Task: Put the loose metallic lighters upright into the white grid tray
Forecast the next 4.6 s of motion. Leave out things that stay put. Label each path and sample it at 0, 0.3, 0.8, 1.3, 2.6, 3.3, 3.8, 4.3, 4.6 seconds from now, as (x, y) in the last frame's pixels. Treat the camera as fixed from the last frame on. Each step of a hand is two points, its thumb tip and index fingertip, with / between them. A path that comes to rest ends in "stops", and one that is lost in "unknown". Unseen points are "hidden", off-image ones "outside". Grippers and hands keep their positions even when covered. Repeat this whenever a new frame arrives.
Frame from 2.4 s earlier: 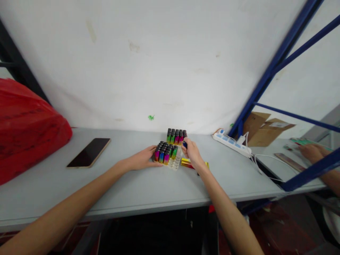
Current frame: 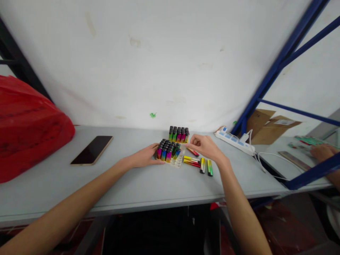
green and gold lighter: (210, 168) (210, 168) (213, 157) (180, 156) (186, 142) (186, 144) (175, 154) stops
right hand: (183, 144)/(192, 148) (206, 162)/(211, 156) (209, 154)/(210, 154) (178, 152)/(179, 151) (181, 131)/(187, 145) (182, 135)/(178, 143) (171, 152)/(178, 151) (172, 155)/(182, 154) (197, 156)/(204, 153)

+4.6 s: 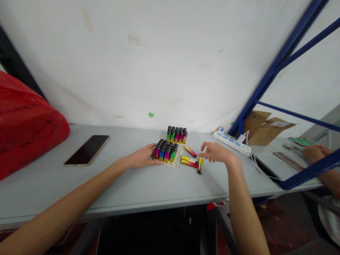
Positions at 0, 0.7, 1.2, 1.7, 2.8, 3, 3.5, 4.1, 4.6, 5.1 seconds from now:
silver and gold lighter: (200, 166) (209, 158) (193, 134) (183, 142) (178, 156) (173, 156) (173, 157) (172, 157) (169, 157) (169, 157)
red and gold lighter: (190, 164) (190, 164) (190, 164) (190, 164) (190, 164) (190, 164) (190, 164) (190, 164) (190, 164) (190, 153)
right hand: (195, 157)/(202, 154) (202, 151)/(209, 154) (191, 135)/(193, 129) (178, 130)/(182, 146) (172, 150)/(180, 152) (171, 153)/(178, 154) (168, 158)/(177, 156) (169, 156)/(184, 161) (191, 168)/(192, 163) (188, 161)/(187, 161)

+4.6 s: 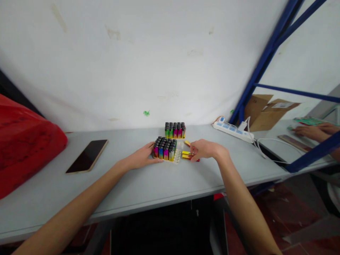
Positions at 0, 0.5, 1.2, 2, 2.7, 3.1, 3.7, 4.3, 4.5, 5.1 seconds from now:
red and gold lighter: (191, 158) (189, 147) (190, 134) (182, 134) (177, 138) (178, 143) (176, 144) stops
red and gold lighter: (189, 145) (189, 145) (189, 145) hidden hidden hidden hidden (189, 143) (191, 136) (191, 145)
right hand: (193, 161)/(193, 157) (189, 155)/(189, 155) (185, 125)/(187, 133) (174, 132)/(181, 140) (172, 135)/(178, 142) (175, 141)/(182, 146) (174, 147)/(174, 149) (188, 144)/(190, 145) (189, 135)/(190, 136) (188, 140)/(188, 141)

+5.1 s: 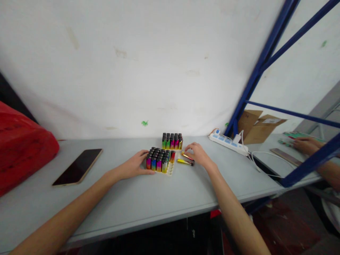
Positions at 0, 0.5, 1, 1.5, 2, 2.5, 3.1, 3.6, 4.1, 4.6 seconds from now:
silver and gold lighter: (185, 162) (184, 160) (183, 147) (183, 144) (182, 149) (178, 158) (173, 160) stops
red and gold lighter: (188, 157) (188, 156) (188, 156) hidden hidden hidden hidden (188, 154) (189, 150) (187, 142)
right hand: (185, 151)/(185, 152) (187, 162)/(187, 160) (183, 143)/(181, 145) (182, 135)/(182, 148) (177, 139)/(183, 152) (172, 152)/(175, 154) (170, 158)/(176, 160) (186, 157)/(187, 156) (185, 152)/(185, 151) (184, 139)/(184, 145)

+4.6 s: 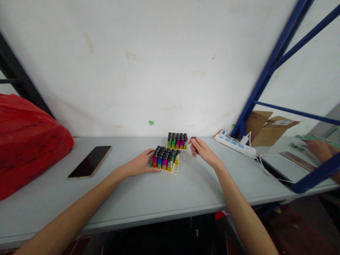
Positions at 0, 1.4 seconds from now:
red and gold lighter: (193, 142) (177, 159)
right hand: (190, 139)/(189, 146) (175, 156)/(182, 159)

